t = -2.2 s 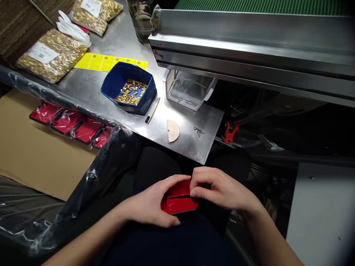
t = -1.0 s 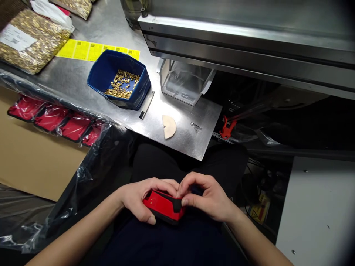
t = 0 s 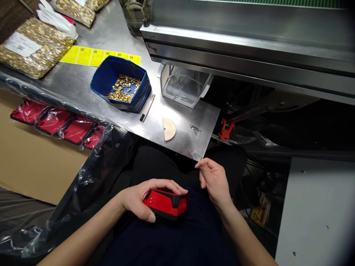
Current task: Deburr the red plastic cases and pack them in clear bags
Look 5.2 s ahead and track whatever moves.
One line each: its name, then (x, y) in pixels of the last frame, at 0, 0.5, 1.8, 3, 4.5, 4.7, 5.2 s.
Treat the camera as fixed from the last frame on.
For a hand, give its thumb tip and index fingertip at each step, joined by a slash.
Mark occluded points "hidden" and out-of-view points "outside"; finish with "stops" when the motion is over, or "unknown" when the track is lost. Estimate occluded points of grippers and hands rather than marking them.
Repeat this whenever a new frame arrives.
red plastic case with black trim: (165, 204) (169, 182) (195, 186) (191, 149) (218, 145) stops
small clear plastic bag: hidden hidden hidden hidden (180, 88) (199, 120) (217, 146)
left hand: (149, 234)/(180, 195) (161, 166)/(179, 176) (180, 193)/(186, 162) (185, 146)/(179, 141) (178, 85)/(174, 94) (198, 109)/(192, 115) (211, 150)/(207, 152)
right hand: (197, 163)/(195, 169) (179, 191)/(173, 159) (212, 189)/(185, 163) (194, 153)/(194, 155) (206, 159)/(198, 161) (199, 139)/(200, 126) (217, 148)/(214, 157)

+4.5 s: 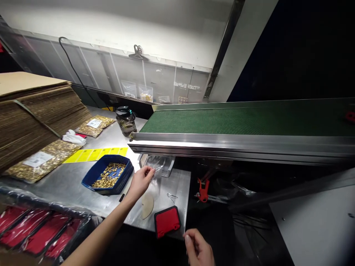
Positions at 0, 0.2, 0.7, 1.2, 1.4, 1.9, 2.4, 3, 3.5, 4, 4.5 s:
red plastic case with black trim: (168, 221) (168, 221) (168, 221) (168, 221) (168, 221) (168, 221) (168, 221) (187, 227) (164, 261) (175, 246) (176, 243)
small clear plastic bag: (158, 169) (170, 194) (189, 215) (180, 219) (177, 219) (164, 258) outside (154, 265) (159, 259) (163, 243) (161, 252)
left hand: (155, 168)/(154, 174) (167, 186)/(165, 190) (184, 222)/(182, 226) (176, 209)/(174, 204) (171, 207)/(170, 202) (159, 249)/(153, 255) (134, 247)/(128, 254) (149, 253)/outside (152, 252)/outside (160, 256)/(163, 252) outside
right hand: (186, 234)/(182, 240) (168, 214)/(173, 199) (188, 218)/(191, 230) (194, 234)/(198, 243) (193, 232)/(191, 223) (180, 260)/(180, 243) (167, 228)/(161, 233) (196, 237)/(193, 233) outside outside/(170, 260) outside

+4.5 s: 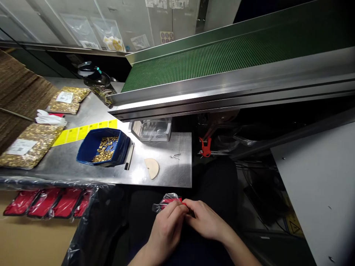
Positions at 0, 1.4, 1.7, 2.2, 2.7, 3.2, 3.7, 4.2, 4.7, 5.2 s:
red plastic case with black trim: (174, 205) (161, 217) (163, 219) (166, 213) (173, 211) (164, 214) (160, 215) (170, 228) (171, 227) (171, 213)
small clear plastic bag: (168, 202) (160, 213) (162, 216) (166, 219) (171, 218) (165, 222) (162, 222) (171, 226) (173, 231) (173, 213)
left hand: (182, 216)/(190, 215) (158, 216)/(157, 211) (156, 222)/(159, 220) (152, 228)/(154, 217) (153, 225)/(164, 206) (152, 240)/(161, 244) (161, 235)/(167, 230) (176, 230)/(178, 224) (179, 226)/(177, 223) (176, 233)/(177, 204)
right hand: (185, 217)/(183, 216) (163, 219)/(163, 218) (171, 212)/(171, 215) (185, 220)/(188, 228) (195, 211)/(203, 222) (182, 225)/(169, 230) (171, 228)/(172, 231) (177, 210)/(175, 214) (173, 229)/(168, 229) (176, 207)/(176, 209)

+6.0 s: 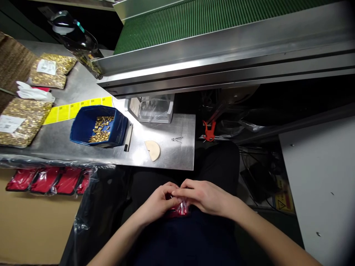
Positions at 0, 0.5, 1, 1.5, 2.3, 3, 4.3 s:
red plastic case with black trim: (179, 205) (181, 206) (179, 203) (166, 212) (164, 201) (164, 206) (169, 183)
small clear plastic bag: (180, 205) (180, 204) (180, 205) (166, 212) (164, 201) (164, 204) (169, 182)
right hand: (188, 201)/(173, 196) (183, 192)/(183, 198) (183, 200)/(182, 200) (179, 200)/(175, 201) (173, 199)/(176, 209) (172, 224)/(179, 235) (177, 195)/(176, 196)

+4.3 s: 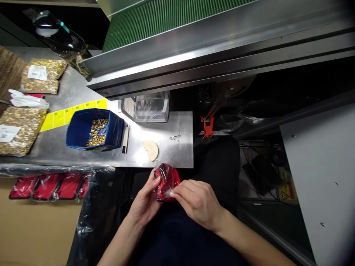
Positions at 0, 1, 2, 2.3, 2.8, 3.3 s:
red plastic case with black trim: (167, 183) (181, 201) (175, 202) (173, 201) stops
small clear plastic bag: (167, 183) (181, 202) (174, 198) (172, 197) stops
left hand: (161, 178)/(163, 169) (167, 183)/(171, 177) (181, 226)/(172, 181) (179, 224)/(171, 181) (177, 221)/(171, 181) (182, 219)/(170, 181)
right hand: (176, 195)/(175, 196) (179, 191)/(178, 196) (177, 206)/(176, 207) (180, 208)/(175, 209) (179, 209)/(174, 209) (179, 215)/(177, 213)

